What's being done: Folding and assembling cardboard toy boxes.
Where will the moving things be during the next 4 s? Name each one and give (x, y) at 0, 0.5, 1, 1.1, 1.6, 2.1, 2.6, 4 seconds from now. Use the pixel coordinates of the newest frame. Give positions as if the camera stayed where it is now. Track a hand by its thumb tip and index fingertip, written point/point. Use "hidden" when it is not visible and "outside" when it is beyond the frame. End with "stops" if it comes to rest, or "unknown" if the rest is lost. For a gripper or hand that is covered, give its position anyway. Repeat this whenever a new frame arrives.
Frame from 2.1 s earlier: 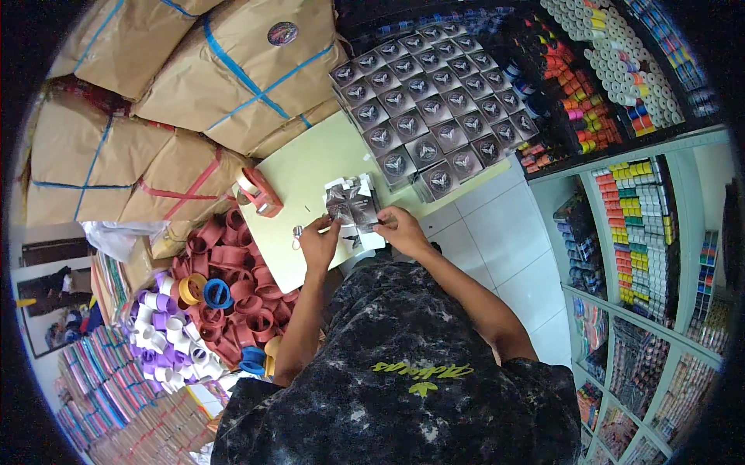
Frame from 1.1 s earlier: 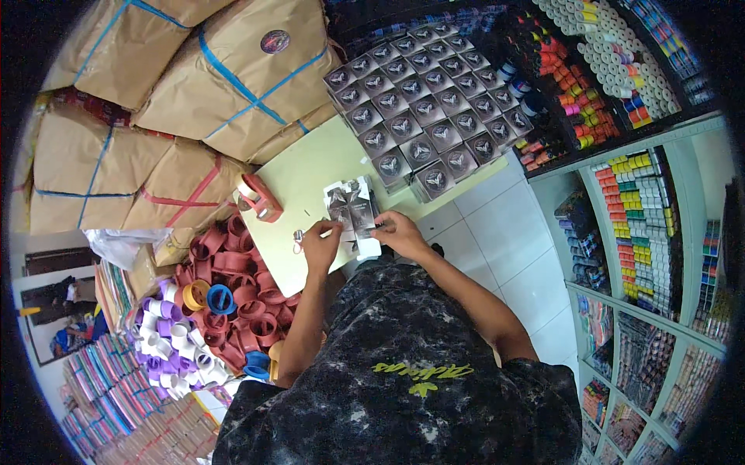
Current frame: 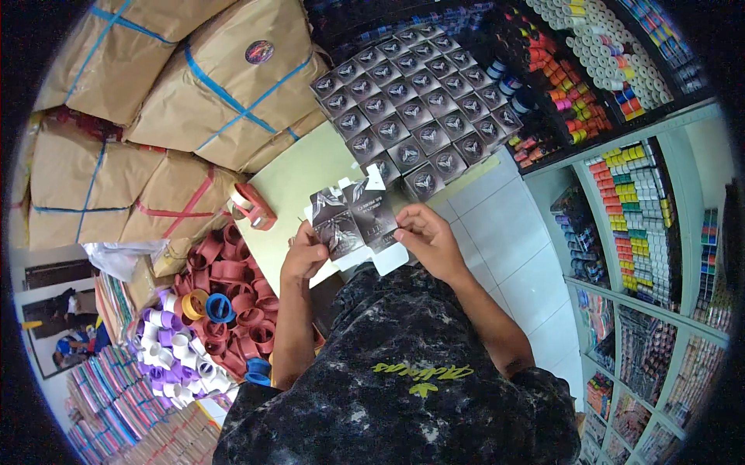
dark printed cardboard toy box: (356, 220) (406, 213) (448, 208) (455, 209) (478, 216) (482, 214) (483, 228) (478, 216)
left hand: (322, 251)/(335, 208) (386, 244)/(417, 164) (435, 216)/(450, 162) (445, 219)/(455, 165) (481, 230)/(476, 180) (484, 224)/(477, 195) (484, 242)/(484, 229) (483, 220)/(478, 201)
right hand: (397, 236)/(399, 222) (441, 235)/(443, 217) (466, 259)/(466, 244) (469, 262)/(470, 244) (485, 269)/(489, 243) (492, 262)/(506, 239) (499, 243)/(492, 247) (495, 239)/(502, 217)

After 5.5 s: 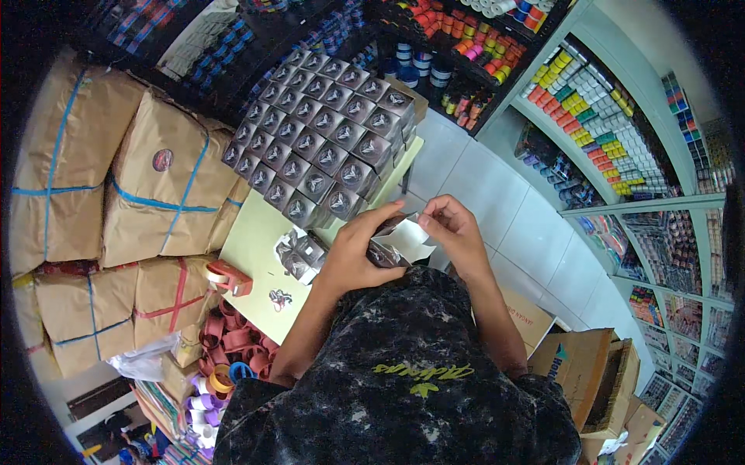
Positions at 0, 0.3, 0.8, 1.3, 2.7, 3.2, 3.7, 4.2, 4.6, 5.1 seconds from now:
left hand: (401, 267)/(400, 203) (400, 265)/(401, 199) (406, 276)/(411, 214) (404, 270)/(412, 207) (407, 271)/(404, 204) (405, 268)/(406, 207) (415, 278)/(406, 206) (416, 270)/(407, 211) (400, 239)/(408, 211) (400, 243)/(405, 213)
right hand: (422, 219)/(426, 215) (421, 222)/(420, 210) (423, 229)/(417, 211) (420, 232)/(424, 227) (418, 246)/(411, 240) (407, 272)/(407, 252) (416, 253)/(410, 244) (418, 247)/(414, 241) (422, 241)/(410, 242) (420, 253)/(406, 245)

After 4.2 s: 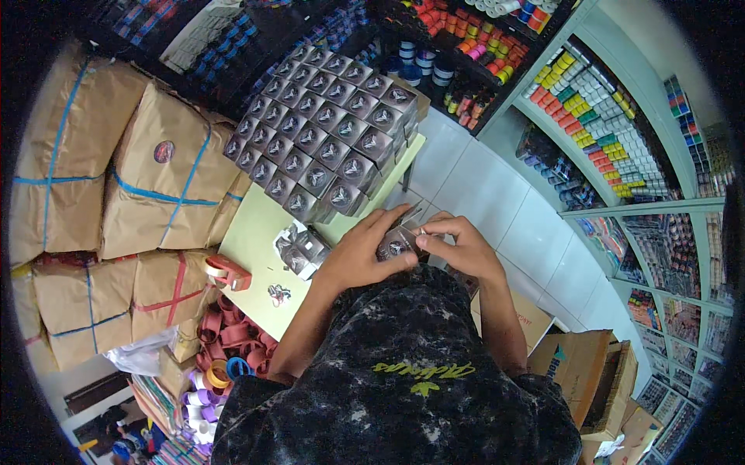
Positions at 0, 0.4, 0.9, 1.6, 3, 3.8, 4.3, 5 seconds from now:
left hand: (416, 265)/(408, 206) (401, 234)/(409, 207) (400, 239)/(406, 208) (403, 242)/(409, 209) (400, 233)/(406, 201) (394, 218)/(394, 196) (390, 219)/(393, 197) (400, 243)/(392, 202)
right hand: (419, 242)/(415, 237) (422, 236)/(411, 237) (420, 249)/(407, 240) (409, 254)/(411, 247) (406, 238)/(403, 236) (412, 249)/(408, 222) (430, 221)/(430, 219) (416, 234)/(431, 211)

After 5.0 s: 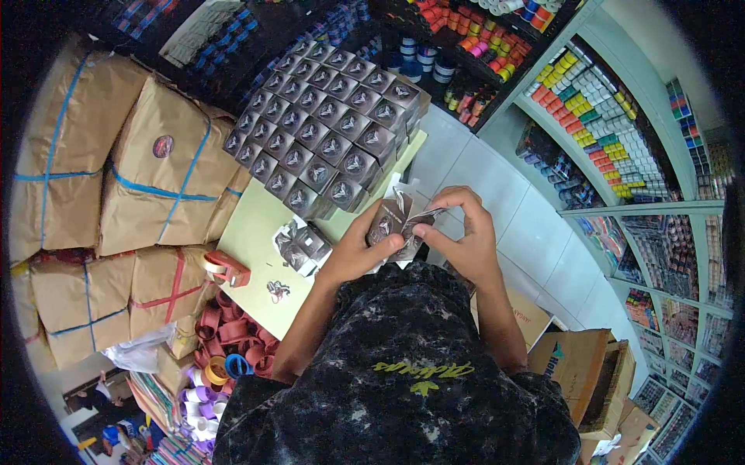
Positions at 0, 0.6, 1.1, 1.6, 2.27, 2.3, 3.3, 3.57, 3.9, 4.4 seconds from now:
dark printed cardboard toy box: (399, 223) (388, 222) (388, 227) (394, 227) (403, 248) (403, 248) (414, 243) (416, 239) (413, 237) (432, 213)
left hand: (403, 239)/(395, 199) (391, 223)/(390, 202) (393, 257)/(386, 200) (393, 263)/(389, 205) (394, 287)/(399, 223) (396, 285)/(398, 221) (403, 275)/(399, 222) (403, 267)/(402, 217) (403, 261)/(397, 207) (383, 218)/(371, 203)
right hand: (419, 231)/(435, 208) (412, 237)/(414, 228) (413, 250)/(414, 242) (433, 219)/(436, 206) (436, 220)/(428, 211) (437, 221)/(429, 211) (441, 227)/(447, 202) (448, 227)/(448, 203) (429, 255)/(426, 222) (441, 239)/(454, 195)

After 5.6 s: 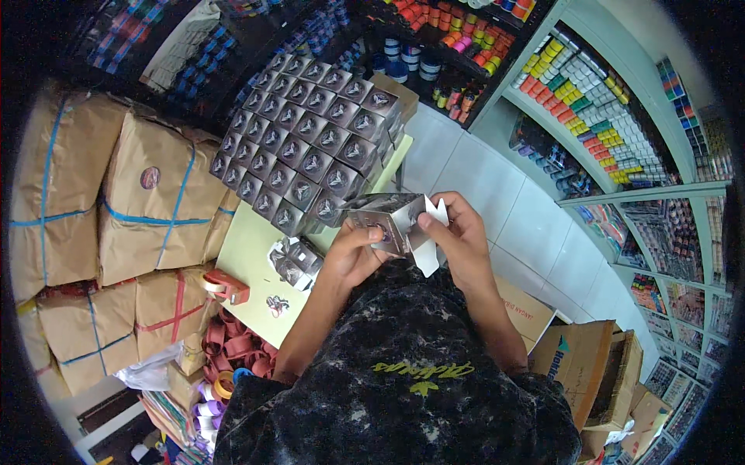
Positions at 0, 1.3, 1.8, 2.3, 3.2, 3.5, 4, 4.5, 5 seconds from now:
dark printed cardboard toy box: (395, 224) (393, 183) (385, 205) (384, 236) (373, 252) (370, 255) (366, 258) (369, 256) (367, 250)
left hand: (375, 229)/(391, 205) (373, 184)/(399, 168) (365, 208)/(394, 187) (364, 243)/(388, 214) (357, 264)/(383, 231) (353, 268)/(378, 234) (349, 269)/(375, 235) (350, 268)/(374, 237) (341, 254)/(377, 230)
right hand: (423, 216)/(426, 204) (424, 186)/(419, 170) (419, 210)/(413, 192) (406, 244)/(403, 199) (395, 261)/(392, 220) (392, 266)/(388, 225) (393, 261)/(383, 226) (396, 259)/(384, 225) (401, 250)/(389, 213)

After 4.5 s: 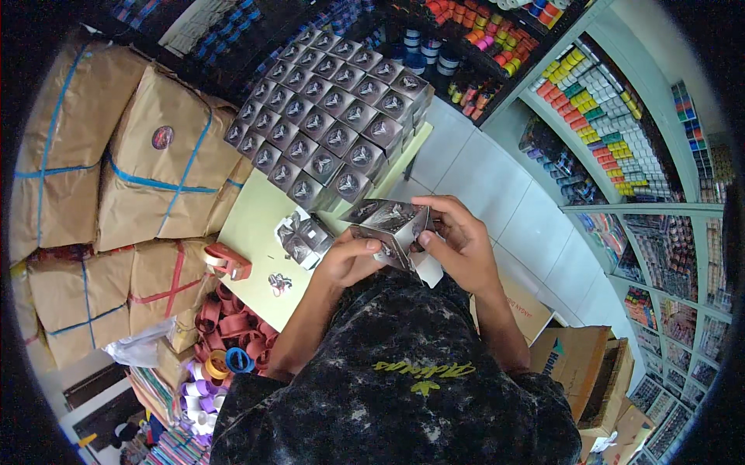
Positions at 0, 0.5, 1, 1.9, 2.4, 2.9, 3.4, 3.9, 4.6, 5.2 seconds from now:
dark printed cardboard toy box: (393, 232) (392, 226) (397, 212) (386, 200) (388, 205) (394, 217) (393, 219) (394, 223) (394, 228) (387, 219)
left hand: (372, 244)/(397, 215) (365, 228)/(400, 209) (369, 217)/(398, 192) (379, 217)/(389, 195) (381, 224)/(391, 194) (385, 237)/(401, 198) (381, 238)/(398, 201) (383, 241)/(398, 207) (381, 245)/(400, 217) (360, 223)/(383, 197)
right hand: (422, 237)/(414, 202) (427, 228)/(418, 191) (427, 219)/(421, 184) (428, 217)/(425, 200) (429, 224)/(424, 213) (419, 235)/(438, 216) (419, 237)/(433, 216) (417, 239)/(433, 217) (417, 241)/(436, 222) (426, 244)/(427, 222)

